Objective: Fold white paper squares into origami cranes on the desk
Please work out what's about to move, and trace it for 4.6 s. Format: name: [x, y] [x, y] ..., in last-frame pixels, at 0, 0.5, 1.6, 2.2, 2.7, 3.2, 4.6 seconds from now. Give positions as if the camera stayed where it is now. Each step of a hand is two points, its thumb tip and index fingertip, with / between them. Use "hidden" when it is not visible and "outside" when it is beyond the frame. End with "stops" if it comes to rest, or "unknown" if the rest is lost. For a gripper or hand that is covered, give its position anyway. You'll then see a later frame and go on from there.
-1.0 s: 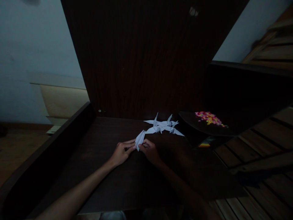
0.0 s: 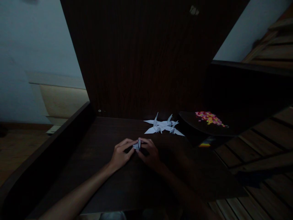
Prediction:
white origami paper crane: [138, 145] [137, 144] [138, 145] [138, 153] [137, 157] [136, 148] [137, 139]
left hand: [135, 147]/[139, 142] [138, 148]/[140, 147] [138, 147]/[137, 135] [138, 148]/[141, 142] [139, 152]/[143, 145] [137, 146]/[137, 137] [136, 146]/[137, 142]
right hand: [138, 151]/[137, 146] [139, 148]/[142, 142] [139, 145]/[139, 142] [139, 145]/[142, 149] [142, 143]/[144, 151] [138, 147]/[140, 150] [140, 146]/[139, 141]

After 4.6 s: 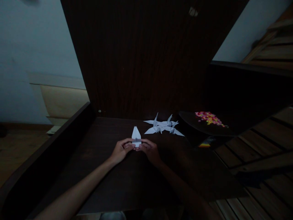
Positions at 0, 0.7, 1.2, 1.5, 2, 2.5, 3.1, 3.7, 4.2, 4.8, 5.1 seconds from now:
white origami paper crane: [136, 139] [137, 145] [137, 144] [137, 144] [138, 145] [137, 144] [137, 143] [137, 145] stops
left hand: [136, 146]/[136, 143] [137, 147]/[135, 144] [136, 145]/[133, 143] [136, 146]/[135, 144] [137, 147]/[139, 145] [136, 146]/[137, 142] [136, 145]/[136, 136] [135, 146]/[136, 145] [133, 145]/[134, 142] [138, 147]/[135, 149] [136, 146]/[133, 148]
right hand: [140, 146]/[139, 141] [139, 145]/[144, 144] [140, 145]/[141, 141] [139, 146]/[138, 146] [139, 146]/[139, 145] [139, 145]/[139, 143] [140, 144]/[140, 135] [142, 144]/[139, 145] [140, 145]/[142, 142] [139, 146]/[144, 143] [138, 146]/[140, 147]

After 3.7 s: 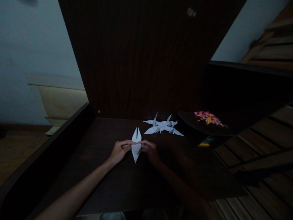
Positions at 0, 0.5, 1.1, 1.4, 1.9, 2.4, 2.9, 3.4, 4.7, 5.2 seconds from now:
white origami paper crane: [136, 145] [137, 146] [137, 147] [135, 146] [136, 147] [135, 153] [133, 159] [135, 154] [135, 163] [134, 159]
left hand: [134, 146]/[136, 145] [133, 146]/[133, 143] [137, 148]/[134, 150] [136, 146]/[133, 149] [137, 148]/[137, 148] [137, 154]/[140, 151] [134, 160]/[139, 157] [138, 155]/[141, 152] [137, 165]/[141, 161] [138, 161]/[141, 157]
right hand: [142, 145]/[138, 145] [139, 145]/[142, 143] [139, 147]/[144, 143] [137, 146]/[140, 147] [138, 146]/[141, 150] [142, 145]/[141, 151] [143, 147]/[141, 145] [143, 145]/[140, 144] [144, 148]/[143, 149] [143, 151]/[145, 148]

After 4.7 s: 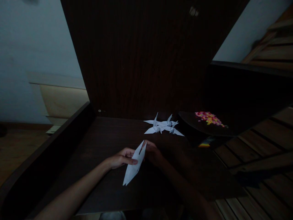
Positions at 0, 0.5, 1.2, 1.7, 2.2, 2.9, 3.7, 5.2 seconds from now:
white origami paper crane: [135, 163] [135, 159] [135, 154] [134, 145] [137, 147] [136, 144] [136, 145] [139, 149]
left hand: [137, 165]/[142, 161] [138, 160]/[141, 157] [140, 154]/[141, 151] [136, 145]/[136, 143] [136, 146]/[133, 150] [136, 143]/[136, 143] [135, 145]/[132, 133] [138, 152]/[140, 143]
right hand: [145, 148]/[143, 149] [143, 151]/[146, 148] [142, 144]/[145, 141] [137, 147]/[139, 148] [140, 144]/[141, 147] [140, 144]/[139, 144] [140, 145]/[141, 143] [139, 144]/[140, 147]

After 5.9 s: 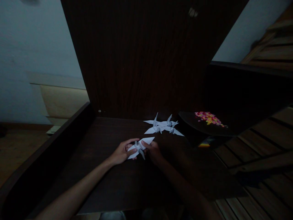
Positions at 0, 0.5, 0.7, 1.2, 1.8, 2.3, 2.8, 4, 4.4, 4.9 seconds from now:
white origami paper crane: [140, 149] [140, 149] [140, 149] [139, 149] [139, 149] [139, 147] [139, 147] [135, 142] [137, 143] [135, 145]
left hand: [138, 150]/[139, 140] [138, 151]/[141, 141] [138, 151]/[141, 143] [138, 152]/[139, 139] [137, 152]/[139, 140] [137, 150]/[138, 138] [137, 151]/[138, 139] [135, 145]/[132, 138] [133, 143]/[131, 140] [131, 144]/[133, 145]
right hand: [142, 141]/[142, 145] [142, 141]/[142, 145] [142, 142]/[141, 145] [142, 142]/[142, 146] [142, 142]/[142, 145] [143, 141]/[144, 145] [143, 141]/[143, 144] [143, 144]/[144, 140] [143, 144]/[140, 144] [140, 146]/[139, 146]

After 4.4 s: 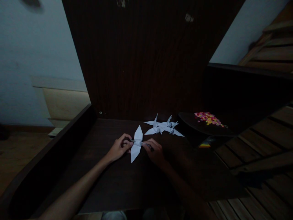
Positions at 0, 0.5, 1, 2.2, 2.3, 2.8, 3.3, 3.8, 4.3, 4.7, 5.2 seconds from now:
white origami paper crane: [137, 144] [136, 146] [151, 145] [168, 140] [168, 141] [168, 140] [168, 139] [167, 138] stops
left hand: [133, 143]/[131, 140] [132, 145]/[134, 145] [126, 138]/[129, 135] [126, 138]/[128, 135] [126, 138]/[128, 136] [126, 139]/[128, 136] [126, 139]/[128, 136] [126, 139]/[129, 136] [127, 139]/[129, 136] [125, 138]/[127, 135] [125, 141]/[128, 136]
right hand: [144, 145]/[141, 145] [141, 147]/[139, 147] [156, 149]/[154, 150] [170, 143]/[173, 144] [170, 143]/[173, 145] [173, 145]/[173, 148] [173, 144]/[172, 147] [171, 142]/[171, 143] [170, 141]/[171, 143] [168, 144]/[173, 146] [156, 148]/[156, 143]

